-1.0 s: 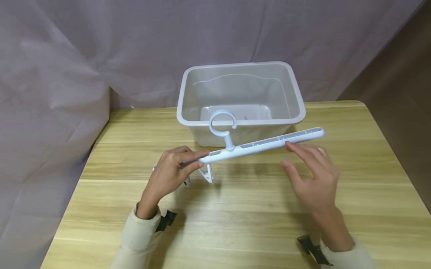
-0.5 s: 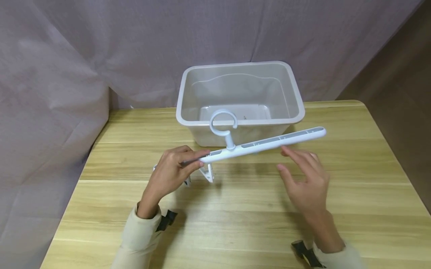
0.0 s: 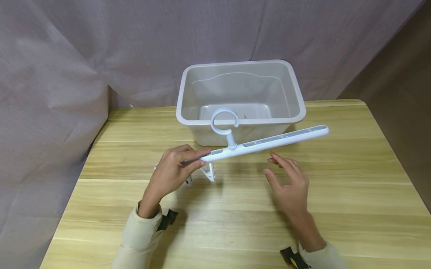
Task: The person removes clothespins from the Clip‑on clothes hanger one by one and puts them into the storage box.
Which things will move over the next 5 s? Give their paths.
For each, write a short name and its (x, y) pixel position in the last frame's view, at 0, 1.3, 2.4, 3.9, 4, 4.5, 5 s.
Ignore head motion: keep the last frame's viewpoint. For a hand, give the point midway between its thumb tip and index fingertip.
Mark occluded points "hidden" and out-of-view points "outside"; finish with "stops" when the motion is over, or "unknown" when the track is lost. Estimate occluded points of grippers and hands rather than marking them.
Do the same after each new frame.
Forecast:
white clip-on clothes hanger: (235, 150) (235, 152) (237, 153) (245, 155) (245, 156) (243, 153) (238, 148)
mint green clothespin: hidden (265, 156) (274, 160) (288, 160) (288, 161) (284, 156) (287, 154)
pale gray-blue clothespin: (189, 182) (189, 183) (190, 184) (193, 186) (193, 186) (201, 185) (196, 179)
left hand: (215, 157) (216, 159) (218, 160) (224, 162) (225, 161) (224, 160) (220, 156)
right hand: (275, 160) (269, 158) (279, 158) (296, 157) (297, 156) (296, 152) (298, 152)

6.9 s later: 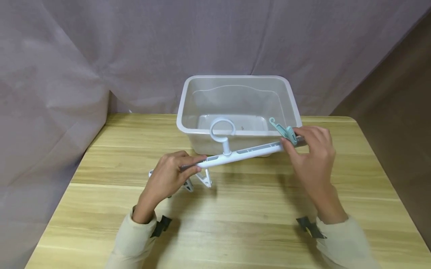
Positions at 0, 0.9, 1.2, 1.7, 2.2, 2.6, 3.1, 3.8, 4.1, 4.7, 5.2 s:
white clip-on clothes hanger: (228, 157) (229, 159) (228, 160) (227, 161) (228, 161) (229, 161) (231, 162) (233, 163) stops
mint green clothespin: (285, 132) (284, 112) (279, 111) hidden hidden hidden hidden hidden hidden hidden hidden
right hand: (294, 133) (291, 115) (288, 115) (282, 115) (287, 116) (288, 122) (279, 138) (265, 155) (264, 161) stops

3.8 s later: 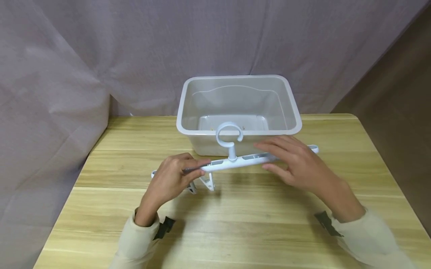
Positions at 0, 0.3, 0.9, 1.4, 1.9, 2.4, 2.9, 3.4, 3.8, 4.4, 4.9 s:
white clip-on clothes hanger: (233, 163) (234, 163) (234, 164) (234, 164) (237, 163) (239, 163) (244, 160) (255, 153) (259, 151) (263, 149) (269, 147)
dark teal clothespin: hidden hidden hidden hidden hidden hidden (177, 183) (178, 166) (181, 160) (183, 155) (185, 151)
pale gray-blue clothespin: (192, 188) (191, 188) (191, 189) (191, 187) (193, 185) (194, 181) (196, 175) (202, 165) (204, 160) (208, 157) (212, 155)
left hand: (215, 167) (215, 167) (216, 168) (216, 168) (219, 167) (215, 163) (206, 156) (201, 149) (197, 143) (193, 139) (192, 138)
right hand: (265, 155) (264, 160) (264, 162) (265, 163) (269, 162) (271, 163) (275, 161) (287, 155) (291, 154) (295, 153) (299, 153)

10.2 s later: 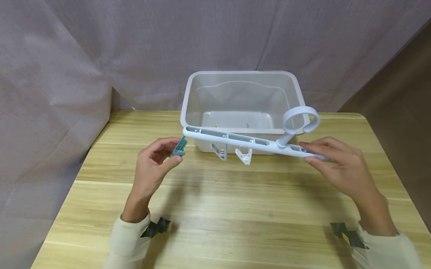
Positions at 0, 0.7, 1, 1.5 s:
dark teal clothespin: hidden (171, 129) (172, 118) (185, 103)

